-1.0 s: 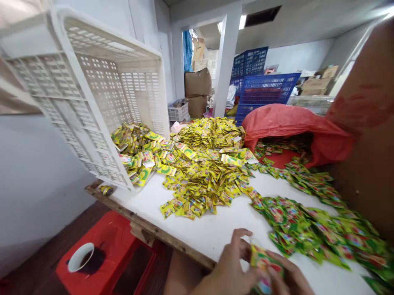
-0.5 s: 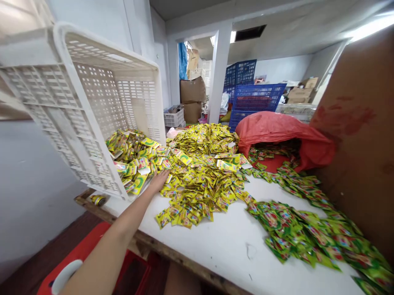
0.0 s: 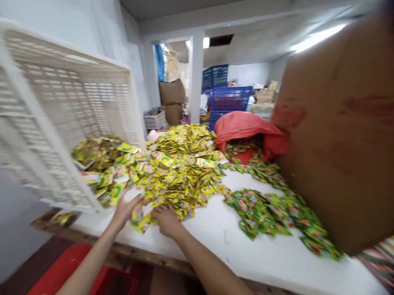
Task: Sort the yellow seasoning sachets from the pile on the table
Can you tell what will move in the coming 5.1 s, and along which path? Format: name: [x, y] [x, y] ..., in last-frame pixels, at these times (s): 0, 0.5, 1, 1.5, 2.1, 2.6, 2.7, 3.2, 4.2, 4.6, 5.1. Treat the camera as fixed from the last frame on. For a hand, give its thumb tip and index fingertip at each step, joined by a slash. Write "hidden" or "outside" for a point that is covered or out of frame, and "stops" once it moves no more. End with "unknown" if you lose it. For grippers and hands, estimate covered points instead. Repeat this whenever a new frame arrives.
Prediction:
yellow-green printed pouch: [137, 213] [168, 233] [180, 243] [196, 243] [212, 247] [219, 257] [218, 259] [214, 276] [199, 259] [207, 247] [205, 244]
small yellow seasoning sachet: hidden [234, 200] [255, 225] [231, 231] [235, 234] [236, 234] [234, 231] [230, 228] [236, 232] [212, 224] [211, 226]
left hand: [143, 194]/[140, 190] [172, 217]/[170, 211] [184, 224]/[184, 220] [206, 225]/[207, 223] [228, 242]/[229, 234] [232, 249]/[230, 233] [231, 252]/[229, 235] [224, 257]/[224, 237] [215, 251]/[215, 235] [225, 249]/[220, 228] [224, 252]/[220, 229]
right hand: [160, 219]/[151, 216] [235, 203]/[232, 198] [257, 228]/[257, 224] [235, 233]/[241, 236] [235, 236]/[240, 228] [239, 234]/[237, 222] [238, 232]/[236, 220] [238, 228]/[238, 220] [231, 231]/[229, 228] [215, 224]/[212, 225] [213, 226]/[214, 228]

